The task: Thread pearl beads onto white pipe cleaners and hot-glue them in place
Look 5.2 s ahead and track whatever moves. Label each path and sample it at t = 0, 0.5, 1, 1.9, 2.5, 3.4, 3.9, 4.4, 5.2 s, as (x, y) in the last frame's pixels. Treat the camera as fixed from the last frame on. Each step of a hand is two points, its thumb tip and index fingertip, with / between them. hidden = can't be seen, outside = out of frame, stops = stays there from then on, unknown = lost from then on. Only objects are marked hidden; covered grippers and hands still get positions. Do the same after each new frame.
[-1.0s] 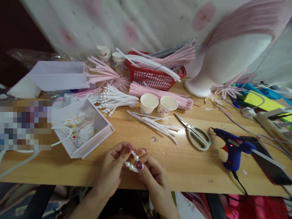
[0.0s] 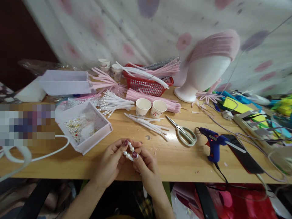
left hand: (132, 142)/(133, 144) (135, 143)/(132, 144) (133, 146)/(131, 143) (133, 147)/(133, 145) (129, 149)/(129, 146) (131, 148)/(131, 145) (132, 148)/(130, 146) (125, 139)/(123, 140) (129, 142)/(127, 145)
right hand: (135, 151)/(133, 162) (135, 152)/(133, 162) (134, 152)/(129, 159) (134, 152)/(132, 163) (133, 155)/(127, 160) (135, 155)/(132, 164) stops

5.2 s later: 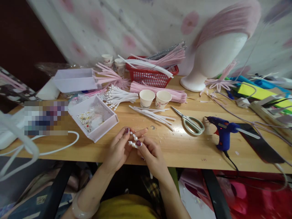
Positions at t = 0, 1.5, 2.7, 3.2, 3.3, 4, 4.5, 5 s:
folded white pipe cleaner with pearls: (135, 145) (135, 145) hidden hidden hidden (166, 123) (166, 129) (144, 139)
white pearl bead: hidden hidden hidden hidden hidden hidden (150, 101) (134, 121)
left hand: (134, 129)/(132, 133) (134, 131)/(135, 138) (144, 91)/(150, 95) (148, 99)/(149, 104) (148, 100)/(150, 104) (151, 103)/(150, 102) (149, 100)/(145, 98) (136, 118)/(135, 121)

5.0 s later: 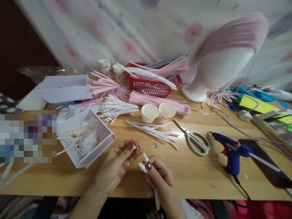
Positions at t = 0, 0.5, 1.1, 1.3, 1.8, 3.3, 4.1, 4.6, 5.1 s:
folded white pipe cleaner with pearls: (146, 169) (139, 171) (140, 170) (140, 169) (139, 171) (137, 173) (140, 174) (145, 174) (146, 172)
white pearl bead: (135, 147) (135, 150) (136, 148) (135, 151) (136, 155) hidden hidden hidden hidden
left hand: (137, 145)/(135, 144) (138, 141)/(138, 153) (139, 144)/(136, 149) (138, 143)/(138, 152) (136, 146)/(139, 159) (144, 153)/(139, 157) (142, 159)/(140, 155) (144, 163)/(140, 155) (146, 160)/(142, 157)
right hand: (149, 162)/(144, 172) (143, 164)/(141, 179) (143, 164)/(141, 178) (144, 163)/(141, 177) (143, 163)/(142, 179) (141, 166)/(138, 181) (143, 166)/(140, 178) (147, 164)/(145, 172) (149, 164)/(147, 169)

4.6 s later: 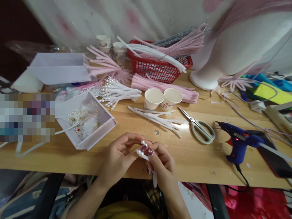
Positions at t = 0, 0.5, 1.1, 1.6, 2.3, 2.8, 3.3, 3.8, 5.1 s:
folded white pipe cleaner with pearls: (146, 158) (148, 157) (147, 159) (137, 155) (148, 146) (149, 147) (149, 146) (141, 151) (138, 146)
blue hot glue gun: (239, 139) (239, 139) (239, 139) (239, 139) (239, 139) (239, 139) (239, 139) (243, 140) (182, 160)
left hand: (146, 147)/(142, 140) (148, 144)/(144, 142) (147, 142)/(146, 135) (144, 139)/(139, 134) (152, 147)/(150, 153) (153, 148)/(152, 154) (152, 147)/(151, 155) (139, 150)/(142, 151) (125, 145)/(136, 145)
right hand: (149, 149)/(146, 156) (151, 149)/(149, 154) (146, 147)/(145, 152) (158, 145)/(157, 137) (154, 142)/(154, 140) (155, 141)/(153, 138) (166, 144)/(163, 140) (232, 139)/(239, 143) (181, 161)/(168, 171)

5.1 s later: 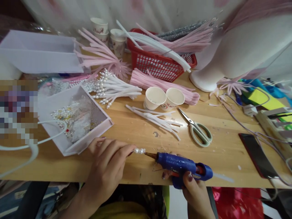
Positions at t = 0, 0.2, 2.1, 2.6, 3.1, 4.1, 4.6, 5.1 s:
folded white pipe cleaner with pearls: (136, 151) (136, 151) (137, 153) (137, 153) (137, 154) (129, 152) (124, 174) (154, 194)
blue hot glue gun: (183, 167) (183, 166) (186, 169) (185, 170) (183, 170) (191, 163) (207, 146) (209, 148)
left hand: (122, 150)/(135, 150) (122, 150)/(135, 150) (124, 151)/(136, 154) (124, 151)/(136, 153) (124, 152)/(136, 153) (122, 150)/(130, 151) (125, 156)/(133, 159) (158, 180)/(162, 174)
right hand: (183, 169)/(167, 177) (185, 168)/(166, 177) (188, 175)/(170, 185) (180, 174)/(169, 177) (182, 176)/(169, 179) (203, 166)/(181, 171) (198, 141)/(196, 144) (168, 195)/(161, 184)

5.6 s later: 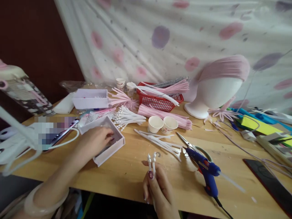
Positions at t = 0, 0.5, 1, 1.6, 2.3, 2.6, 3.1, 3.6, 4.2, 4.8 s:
folded white pipe cleaner with pearls: (153, 171) (153, 168) (157, 170) (152, 172) (152, 172) (152, 173) (153, 171) (155, 171) (155, 169) (141, 171)
small pearl bead: hidden hidden hidden (138, 156) (141, 159) (141, 159) (142, 159) (144, 159) (147, 157) (139, 150)
right hand: (151, 170)/(141, 164) (151, 166)/(142, 166) (153, 164)/(146, 171) (147, 166)/(147, 183) (146, 167)/(149, 185) (147, 167)/(150, 185) (147, 166)/(147, 181) (148, 165)/(148, 180) (150, 164)/(148, 179) (162, 176)/(156, 174)

